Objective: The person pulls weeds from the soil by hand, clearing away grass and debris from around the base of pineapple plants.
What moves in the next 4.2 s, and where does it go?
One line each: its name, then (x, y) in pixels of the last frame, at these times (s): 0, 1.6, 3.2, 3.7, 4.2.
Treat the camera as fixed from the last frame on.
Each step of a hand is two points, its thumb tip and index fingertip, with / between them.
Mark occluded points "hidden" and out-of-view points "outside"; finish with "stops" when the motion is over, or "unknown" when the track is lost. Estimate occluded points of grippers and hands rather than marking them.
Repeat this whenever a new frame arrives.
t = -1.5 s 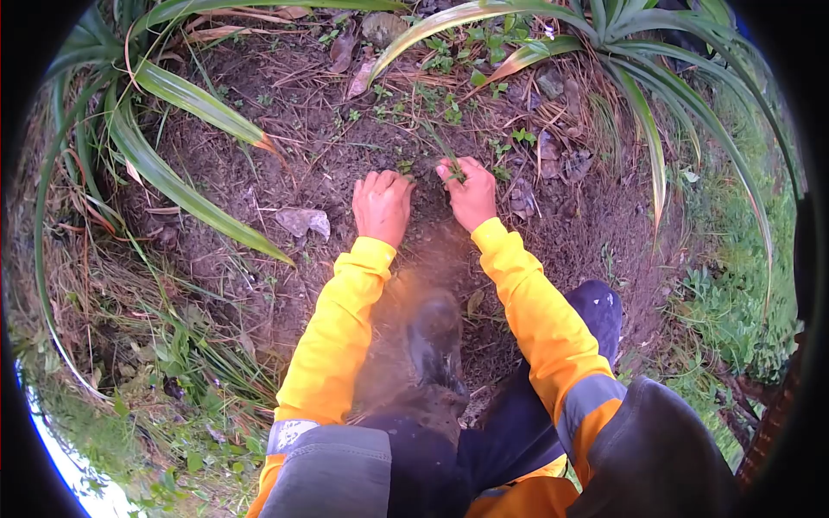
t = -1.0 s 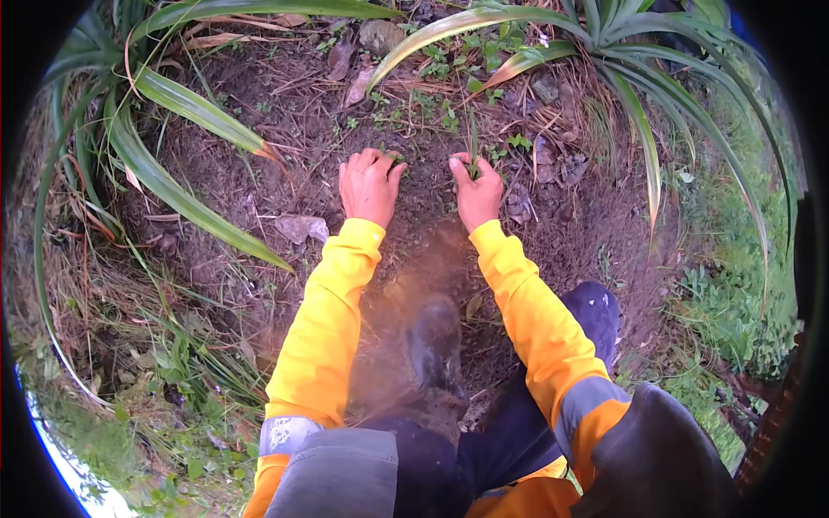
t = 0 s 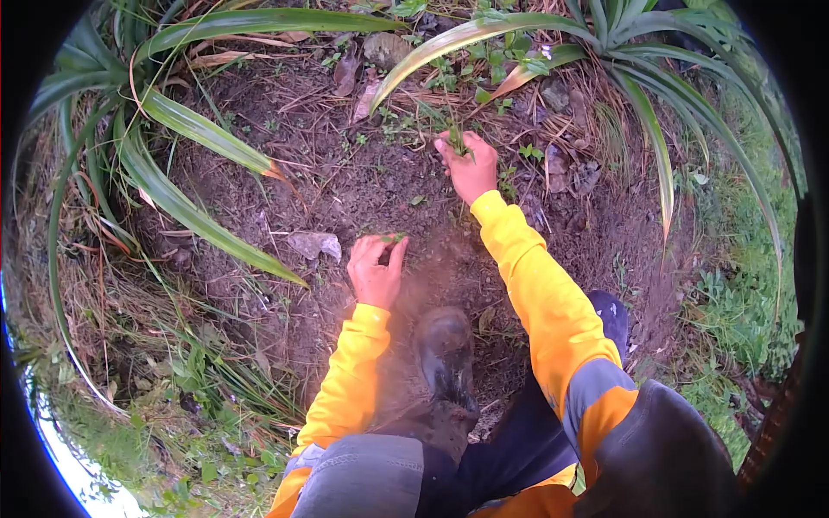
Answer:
bunch of green weeds and grass: (456, 140) (462, 102) (429, 109) (420, 133) (413, 120)
right hand: (442, 140)/(449, 128) (437, 99)/(442, 97) (405, 113)/(409, 106) (407, 140)/(412, 127) (383, 127)/(387, 127)

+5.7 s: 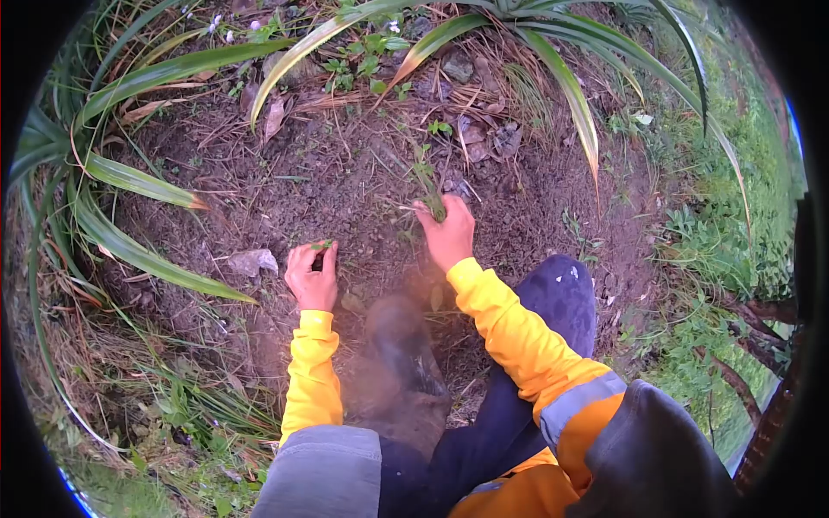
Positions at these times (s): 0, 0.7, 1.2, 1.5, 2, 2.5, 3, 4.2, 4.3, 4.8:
bunch of green weeds and grass: (434, 203) (422, 148) (413, 135) (426, 128) (401, 114) (387, 103) (365, 100) (324, 294) (308, 299) (151, 485)
left hand: (333, 246)/(325, 246) (333, 246)/(325, 246) (333, 247)/(324, 246) (333, 247)/(324, 247) (332, 247)/(326, 248) (332, 247)/(326, 246) (332, 247)/(325, 246) (337, 273)/(330, 288) (315, 278)/(315, 293) (148, 465)/(155, 476)
right hand: (415, 210)/(431, 201) (417, 154)/(429, 146) (405, 142)/(417, 136) (406, 131)/(418, 128) (392, 118)/(406, 107) (373, 112)/(383, 104) (345, 110)/(357, 106) (374, 244)/(338, 288) (365, 259)/(340, 292) (409, 214)/(396, 188)

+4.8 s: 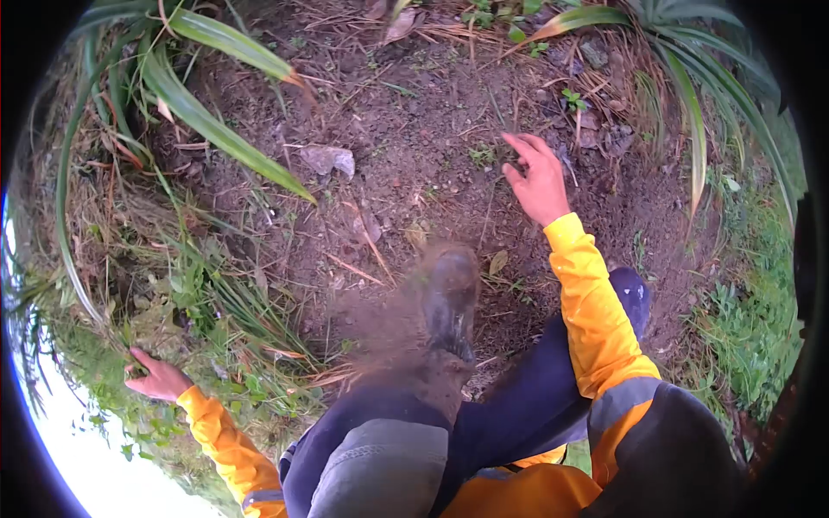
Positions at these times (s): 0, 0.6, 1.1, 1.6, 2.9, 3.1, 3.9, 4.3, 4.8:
small feathery weed: (483, 157) (483, 157) (483, 157) (498, 182) (489, 179) (496, 183) (489, 201) (490, 206) hidden
small green weed tuft: hidden (417, 279) (417, 279) (417, 279) (417, 279) (417, 279) (417, 279) (366, 238) (395, 230)
left hand: (136, 342)/(140, 356) (194, 318)/(186, 321) (216, 329)/(204, 327) (466, 243)/(464, 230) (430, 200)/(422, 194) (431, 194)/(425, 188) (402, 275)/(424, 255) (394, 246)/(395, 236) (396, 225)/(422, 229)
right hand: (510, 169)/(507, 138) (514, 164)/(518, 158) (545, 168)/(548, 164) (502, 192)/(508, 182) (495, 190)/(496, 183) (495, 197)/(497, 191) (494, 214)/(496, 209) (490, 219)/(490, 210) (425, 259)/(418, 238)

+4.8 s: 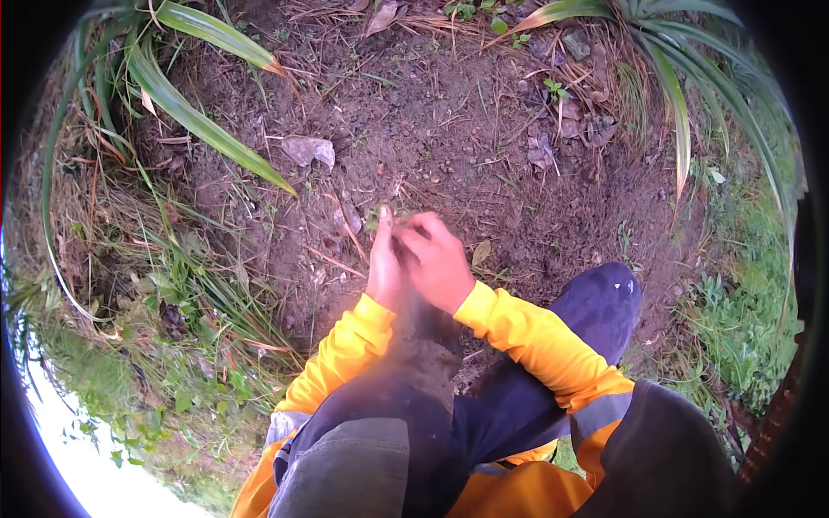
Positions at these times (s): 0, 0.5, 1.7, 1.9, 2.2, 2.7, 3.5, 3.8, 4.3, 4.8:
small green weed tuft: (376, 220) (155, 283) hidden hidden hidden hidden hidden hidden hidden hidden
bright green broadleaf seedling: (556, 89) (556, 89) (466, 187) (535, 141) (603, 99) (474, 149) hidden hidden hidden hidden
pale gray dead leaf: (308, 150) (308, 150) (308, 150) (306, 139) (371, 193) hidden hidden hidden hidden hidden
bundle of dry grass and leaves: hidden (608, 90) (608, 90) (608, 90) (613, 95) (545, 120) (536, 115) (518, 164) (535, 158) (498, 168)
left hand: (376, 216)/(403, 219) (149, 289)/(166, 297) (312, 174)/(320, 120) (304, 156)/(310, 129) (347, 194)/(356, 176) (457, 191)/(458, 121) (488, 145)/(451, 92) (470, 272)/(463, 170) (501, 203)/(547, 158) (479, 192)/(488, 172)
right hand: (406, 248)/(398, 227) (510, 145)/(517, 130) (478, 194)/(472, 187) (531, 156)/(529, 147) (581, 107)/(599, 98) (480, 164)/(497, 135) (496, 135)/(509, 109) (548, 129)/(568, 98) (515, 182)/(518, 171) (578, 201)/(574, 191)

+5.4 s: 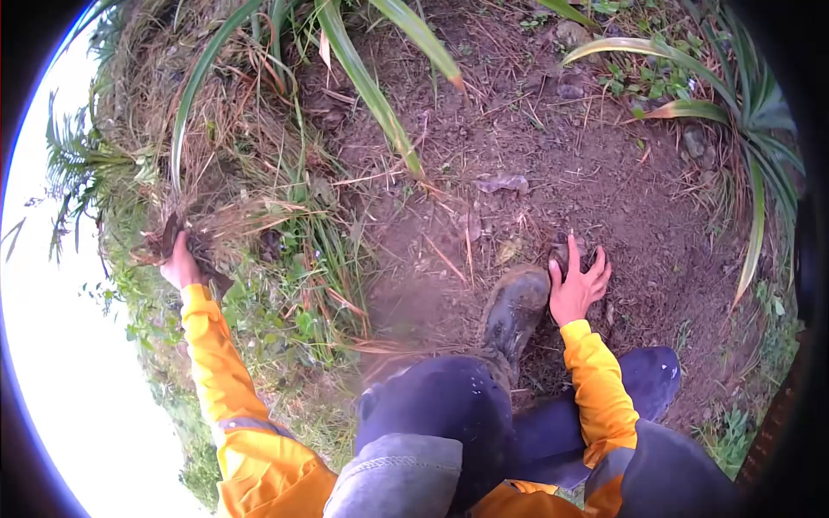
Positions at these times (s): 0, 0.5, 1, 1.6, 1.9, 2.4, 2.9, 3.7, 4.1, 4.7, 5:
bundle of dry grass and leaves: (192, 237) (250, 223) (250, 223) (250, 223) (250, 223) (250, 223) (250, 223) hidden hidden hidden hidden
reddish brown dead leaf: hidden hidden hidden (557, 240) (561, 232) (319, 244) (319, 244) hidden hidden hidden hidden
large pile of cut grass and weeds: (214, 129) (214, 129) (214, 129) (214, 129) (214, 129) (214, 129) (214, 129) (214, 129) (182, 152) (196, 158) (206, 164)
left hand: (189, 229)/(184, 229) (270, 248)/(205, 252) (398, 233)/(394, 233) (248, 238)/(225, 239) (371, 213)/(354, 184) (312, 435)/(305, 422) (185, 333)/(195, 311) (212, 256)/(230, 234) (204, 252)/(218, 223) (155, 195)/(169, 184) (175, 286)/(180, 280)
right hand: (557, 263)/(574, 239) (590, 253)/(593, 242) (520, 224)/(489, 231) (570, 259)/(571, 250) (568, 228)/(570, 225) (458, 284)/(456, 260) (181, 363)/(203, 283) (212, 66)/(255, 50) (170, 111)/(208, 87) (194, 98)/(228, 76) (196, 61)/(240, 38)

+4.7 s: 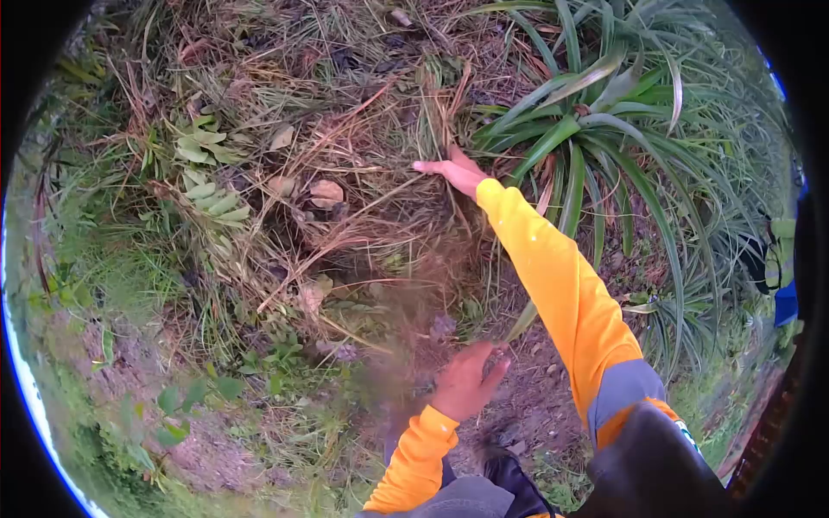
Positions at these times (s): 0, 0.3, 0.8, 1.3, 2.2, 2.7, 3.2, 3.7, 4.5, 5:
large pile of cut grass and weeds: (337, 214) (333, 218) (365, 216) (270, 218) (281, 235) (273, 263) (233, 243) (259, 204) stops
left hand: (501, 366)/(497, 348) (375, 406)/(376, 397) outside (278, 501)/(280, 498) (252, 219)/(188, 168) (241, 239)/(215, 181) (188, 301)/(163, 257) (397, 220)/(393, 157) (510, 237)/(527, 215) (518, 186)/(506, 178)
right hand: (416, 162)/(436, 143) (435, 101)/(466, 103) (412, 99)/(412, 107) (276, 199)/(311, 151) (384, 285)/(414, 271) (316, 357)/(323, 347) (308, 390)/(316, 378) (419, 394)/(420, 389) (453, 368)/(452, 362) (463, 360)/(458, 355)

